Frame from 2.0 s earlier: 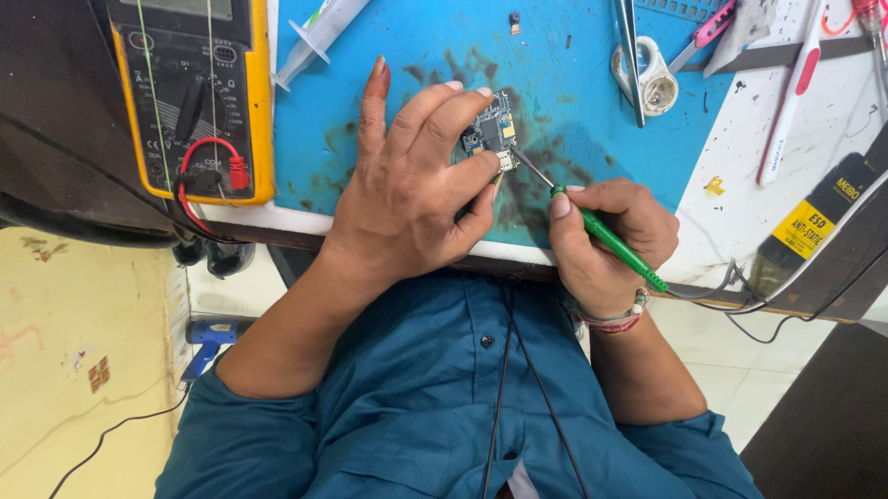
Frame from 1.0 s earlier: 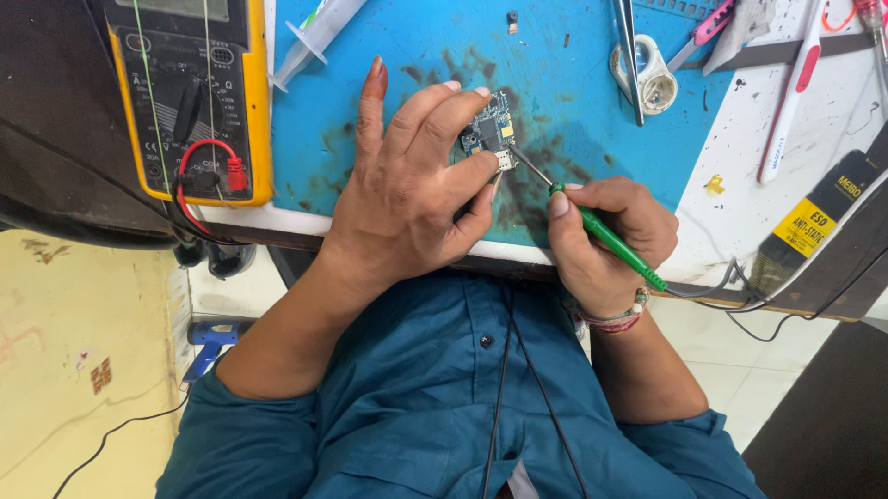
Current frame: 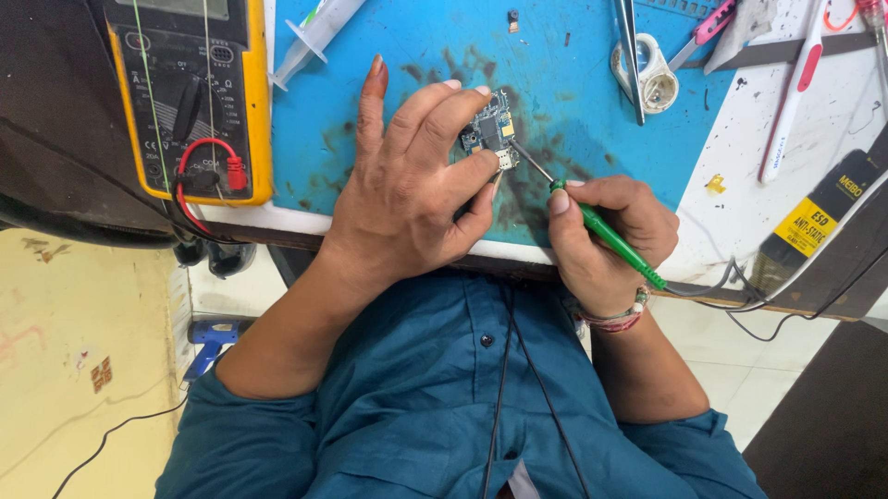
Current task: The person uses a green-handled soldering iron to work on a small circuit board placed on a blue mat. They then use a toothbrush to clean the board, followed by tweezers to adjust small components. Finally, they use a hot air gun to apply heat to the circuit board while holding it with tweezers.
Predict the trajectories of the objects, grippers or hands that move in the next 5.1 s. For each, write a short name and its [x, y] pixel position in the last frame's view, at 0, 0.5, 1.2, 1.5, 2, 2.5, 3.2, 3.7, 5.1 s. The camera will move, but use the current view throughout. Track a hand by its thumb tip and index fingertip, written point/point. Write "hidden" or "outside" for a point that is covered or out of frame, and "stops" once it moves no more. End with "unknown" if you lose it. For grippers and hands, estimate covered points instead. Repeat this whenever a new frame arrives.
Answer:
green-handled soldering iron: [591, 219] [591, 220] [593, 221] [594, 221] [600, 218] [592, 214] [548, 210] stops
small circuit board: [488, 132] [489, 131] [490, 130] [490, 130] [489, 132] [482, 109] stops
left hand: [485, 186]/[481, 166] [485, 186]/[482, 165] [485, 185]/[481, 167] [484, 185]/[479, 167] [494, 187]/[471, 115] [467, 159]/[460, 80] [454, 180]/[441, 153] [449, 175]/[448, 144] [451, 176]/[453, 151]
right hand: [560, 191]/[575, 189] [562, 192]/[579, 193] [563, 193]/[581, 194] [564, 193]/[582, 197] [575, 189]/[589, 190] [570, 192]/[586, 184] [524, 192]/[541, 187] [518, 190]/[535, 187] [518, 186]/[535, 185]

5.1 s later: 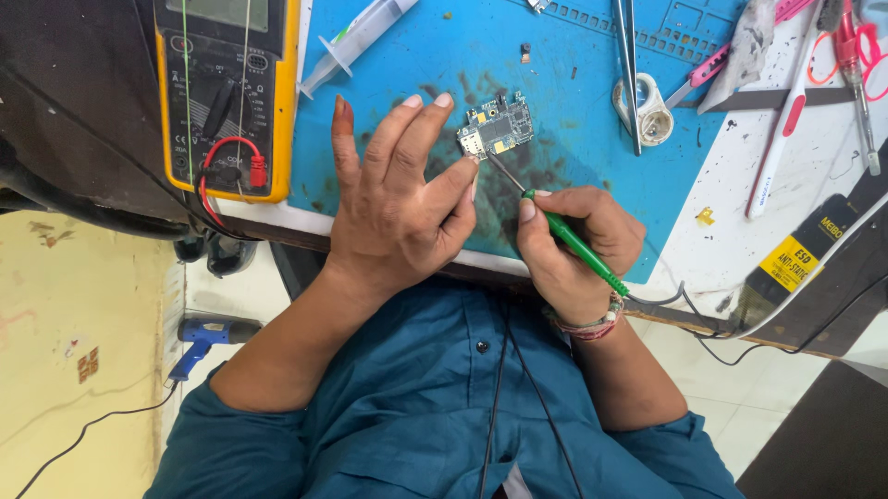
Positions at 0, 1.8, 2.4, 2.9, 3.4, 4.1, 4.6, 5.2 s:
small circuit board: [495, 129] [524, 136] [524, 136] [523, 139] [523, 139] [519, 146] [519, 135] [519, 136]
white and red toothbrush: [794, 114] [794, 114] [794, 114] [794, 114] [865, 85] [571, 228] [585, 205] [582, 207]
left hand: [466, 188]/[469, 165] [496, 201]/[492, 176] [495, 202]/[486, 170] [449, 135]/[424, 78] [489, 190]/[486, 105] [486, 194]/[485, 141] stops
right hand: [529, 202]/[544, 202] outside outside [779, 126]/[787, 123] [860, 112]/outside [547, 224]/[521, 186] [557, 207]/[537, 172] [560, 216]/[536, 177]

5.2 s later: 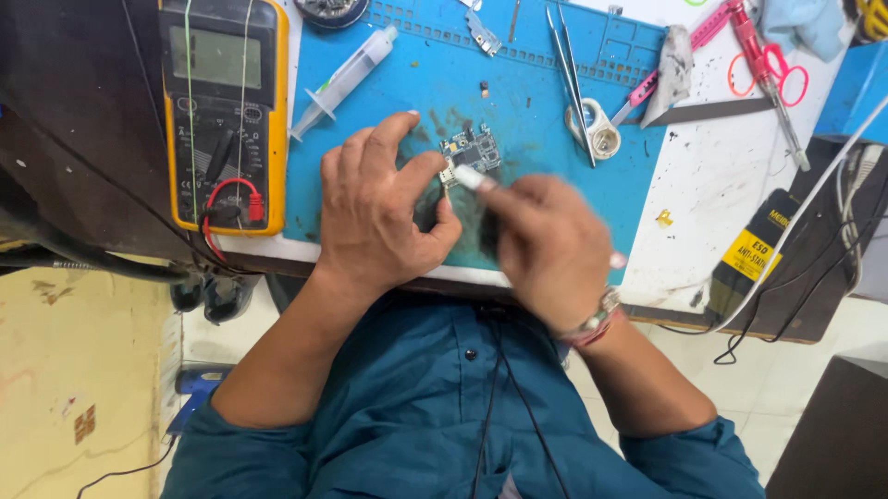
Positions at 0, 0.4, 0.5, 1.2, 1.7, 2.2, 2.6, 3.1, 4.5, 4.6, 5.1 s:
white and red toothbrush: [541, 218] [542, 218] [549, 224] [556, 226] [558, 209] [549, 207] [547, 208] [562, 198] [541, 215] [551, 222] [550, 221]
left hand: [446, 202]/[441, 157] [444, 204]/[439, 160] [443, 203]/[438, 160] [446, 198]/[443, 154] [448, 199]/[440, 155] [455, 205]/[450, 171] [454, 206]/[450, 173] [452, 212]/[453, 170] [451, 208]/[445, 164] stops
right hand: [513, 220]/[487, 186] [513, 220]/[488, 190] [513, 223]/[490, 194] [514, 219]/[488, 190] [525, 210]/[503, 187] [507, 193]/[496, 180] [502, 195]/[490, 183] [505, 193]/[493, 179] [492, 204]/[483, 188] [492, 205]/[482, 188] [486, 207]/[475, 187]

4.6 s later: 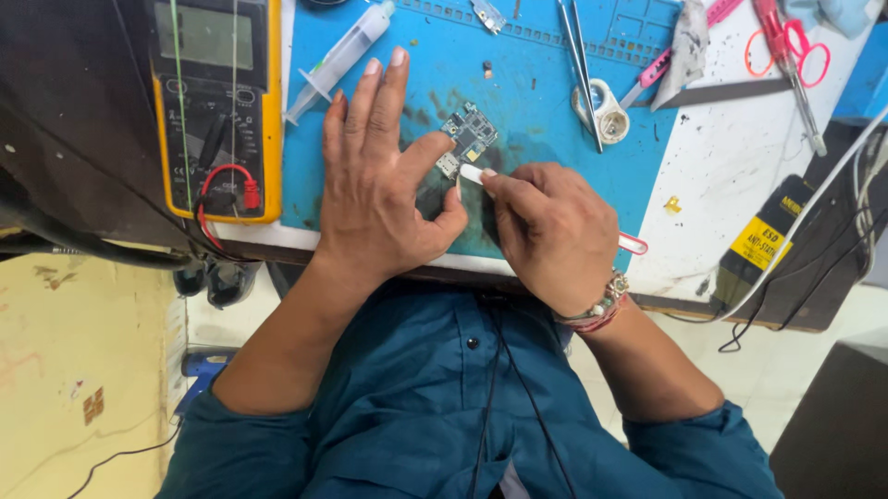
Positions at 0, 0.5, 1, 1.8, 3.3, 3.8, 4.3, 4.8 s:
white and red toothbrush: [552, 209] [551, 209] [595, 167] [553, 160] [562, 136] [570, 125] [549, 138] [535, 151]
metal tweezers: [580, 69] [580, 69] [581, 65] [595, 48] stops
white folding magnifier loupe: [601, 112] [601, 112] [598, 105] [638, 87] stops
left hand: [449, 195]/[444, 150] [448, 193]/[442, 147] [451, 190]/[442, 131] [446, 194]/[450, 149] stops
right hand: [491, 192]/[481, 174] [485, 194]/[474, 173] [561, 143]/[555, 127] [503, 170]/[478, 160] [501, 170]/[473, 163] [510, 167]/[480, 160] [504, 167]/[480, 160] [499, 172]/[473, 163]

